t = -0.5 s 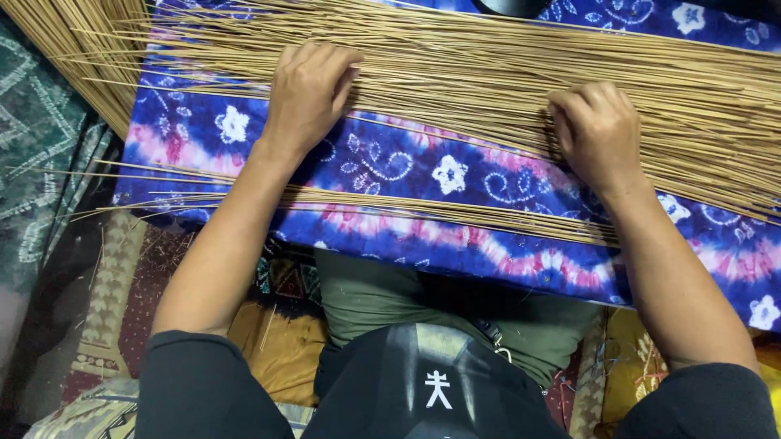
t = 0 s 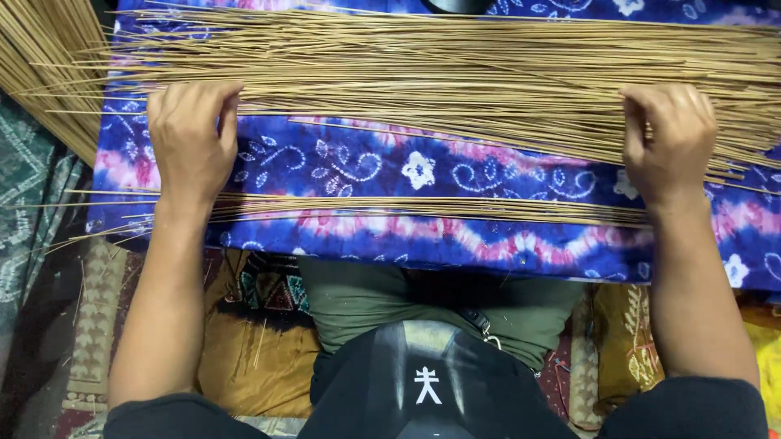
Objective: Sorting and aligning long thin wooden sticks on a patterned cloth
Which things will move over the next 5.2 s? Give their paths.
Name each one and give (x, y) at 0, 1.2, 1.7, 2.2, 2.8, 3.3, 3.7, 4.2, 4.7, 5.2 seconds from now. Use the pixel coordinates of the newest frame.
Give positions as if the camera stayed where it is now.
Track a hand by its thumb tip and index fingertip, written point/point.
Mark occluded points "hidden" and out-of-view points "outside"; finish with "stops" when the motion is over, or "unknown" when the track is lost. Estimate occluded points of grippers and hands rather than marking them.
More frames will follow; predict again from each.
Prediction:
long thin wooden stick: hidden (440, 202) (415, 164) (411, 141) (398, 138) (395, 153) (388, 163) (361, 164) (384, 169) (376, 171)
left hand: (237, 100)/(238, 86) (345, 208)/(357, 199) (314, 167)/(315, 159) (305, 141)/(307, 127) (291, 152)/(294, 132) (288, 174)/(298, 153) (285, 182)/(297, 157) (282, 185)/(296, 157) (286, 185)/(300, 158) (299, 187)/(307, 162)
right hand: (627, 96)/(626, 94) (399, 208)/(380, 198) (369, 166)/(345, 156) (352, 144)/(334, 133) (333, 142)/(318, 134) (339, 159)/(322, 154) (350, 164)/(329, 158) (354, 166)/(332, 156) (360, 171)/(336, 160) (364, 172)/(339, 164)

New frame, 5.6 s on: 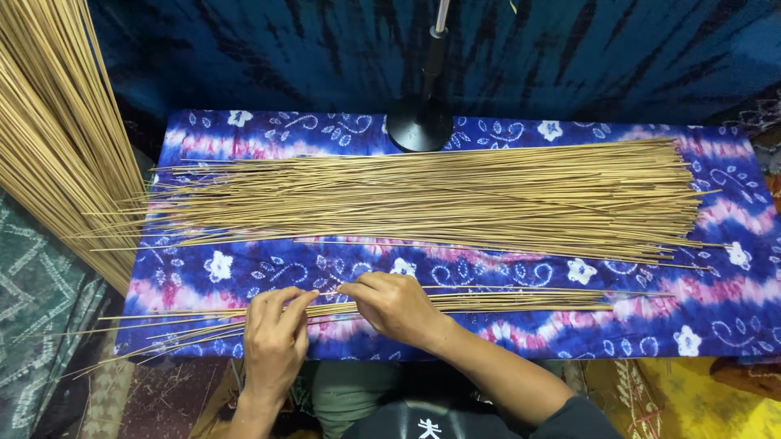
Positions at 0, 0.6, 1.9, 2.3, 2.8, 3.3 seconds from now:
long thin wooden stick: (361, 290) (356, 293) (357, 297) (362, 294) (365, 293) (385, 299)
left hand: (306, 307)/(316, 290) (309, 311)/(319, 292) (326, 310)/(337, 297) (337, 305)/(345, 297) (349, 306)/(357, 294) (374, 311)/(384, 293)
right hand: (359, 294)/(342, 290) (372, 296)/(350, 291) (376, 299)/(357, 294) (391, 296)/(371, 290) (405, 297)/(385, 290) (419, 301)/(405, 299)

